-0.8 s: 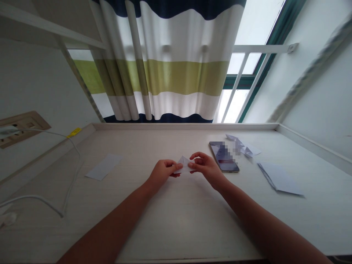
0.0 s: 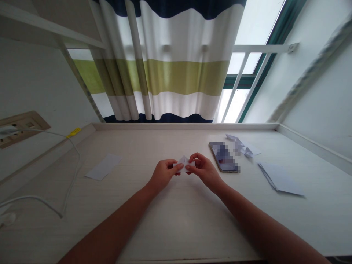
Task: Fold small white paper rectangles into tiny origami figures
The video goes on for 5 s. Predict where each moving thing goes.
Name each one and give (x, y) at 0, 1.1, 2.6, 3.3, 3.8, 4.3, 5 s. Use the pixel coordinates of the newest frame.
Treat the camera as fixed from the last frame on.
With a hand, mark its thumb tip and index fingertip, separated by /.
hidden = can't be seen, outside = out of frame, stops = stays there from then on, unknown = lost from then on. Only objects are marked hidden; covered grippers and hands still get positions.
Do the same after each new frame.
left hand: (184, 165)/(184, 168) (182, 165)/(182, 161) (180, 163)/(181, 158) (182, 164)/(183, 161) (183, 165)/(182, 168) (181, 162)/(182, 163) (182, 163)/(183, 163)
right hand: (186, 168)/(190, 164) (189, 164)/(187, 159) (190, 161)/(188, 159) (189, 161)/(189, 162) (185, 166)/(185, 165) (190, 160)/(189, 161) (191, 159)/(191, 162)

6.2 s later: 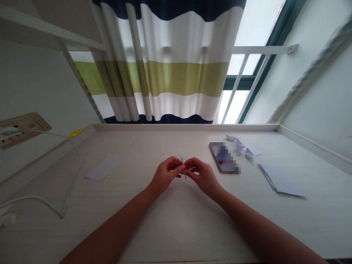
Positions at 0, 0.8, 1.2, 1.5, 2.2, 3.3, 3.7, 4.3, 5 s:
small folded white paper: (184, 167) (182, 169) (185, 167) (187, 166) (192, 168) (185, 165) (184, 164) (185, 166) (187, 164)
left hand: (185, 166)/(181, 166) (183, 167)/(182, 170) (188, 171)/(184, 172) (188, 170)/(186, 169) (189, 172)/(190, 167) (180, 163)/(184, 160) (184, 167)/(183, 157) (187, 167)/(185, 167) (186, 167)/(184, 162)
right hand: (182, 171)/(183, 168) (183, 170)/(182, 166) (187, 173)/(183, 170) (187, 172)/(185, 170) (194, 172)/(189, 166) (189, 166)/(183, 158) (187, 165)/(186, 159) (186, 167)/(185, 164) (190, 162)/(190, 162)

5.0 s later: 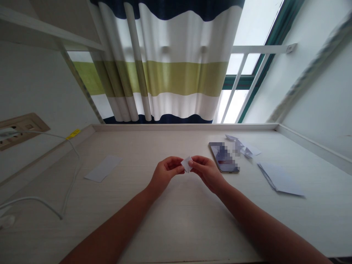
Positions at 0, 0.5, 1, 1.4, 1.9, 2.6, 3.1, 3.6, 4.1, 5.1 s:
small folded white paper: (187, 164) (186, 165) (185, 166) (185, 167) (185, 166) (185, 171) (184, 164) (180, 163) (176, 163) (181, 164)
left hand: (185, 167)/(184, 161) (182, 165)/(182, 165) (181, 164)/(180, 168) (180, 167)/(181, 170) (180, 165)/(180, 170) (183, 168)/(182, 173) (185, 168)/(183, 167) (183, 166)/(179, 167) (180, 166)/(175, 166) (183, 167)/(180, 165)
right hand: (190, 162)/(189, 161) (189, 163)/(189, 162) (187, 165)/(187, 163) (186, 165)/(187, 164) (186, 165)/(187, 165) (185, 168)/(186, 169) (186, 164)/(186, 161) (184, 167)/(185, 168) (183, 169)/(185, 169) (184, 168)/(186, 160)

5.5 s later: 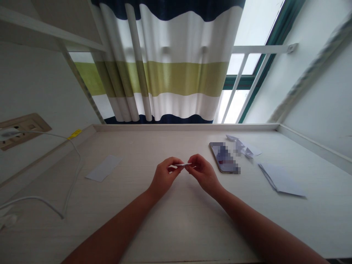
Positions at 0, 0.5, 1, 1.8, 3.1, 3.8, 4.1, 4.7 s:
small folded white paper: (183, 165) (185, 166) (183, 169) (182, 171) (184, 172) (184, 171) (185, 170) (182, 167)
right hand: (185, 167)/(189, 164) (186, 167)/(189, 164) (188, 170)/(185, 167) (184, 170)/(184, 168) (184, 169)/(184, 169) (185, 168)/(184, 167) (185, 167)/(187, 163) (181, 170)/(186, 173)

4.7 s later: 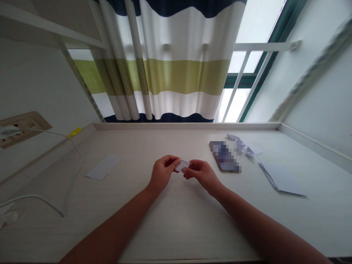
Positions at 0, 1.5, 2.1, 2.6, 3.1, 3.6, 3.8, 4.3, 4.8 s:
right hand: (181, 169)/(186, 172) (188, 164)/(188, 160) (189, 165)/(191, 163) (188, 166)/(188, 163) (187, 166)/(189, 162) (187, 165)/(191, 161) (186, 167)/(190, 162) (187, 166)/(187, 159) (188, 164)/(186, 159)

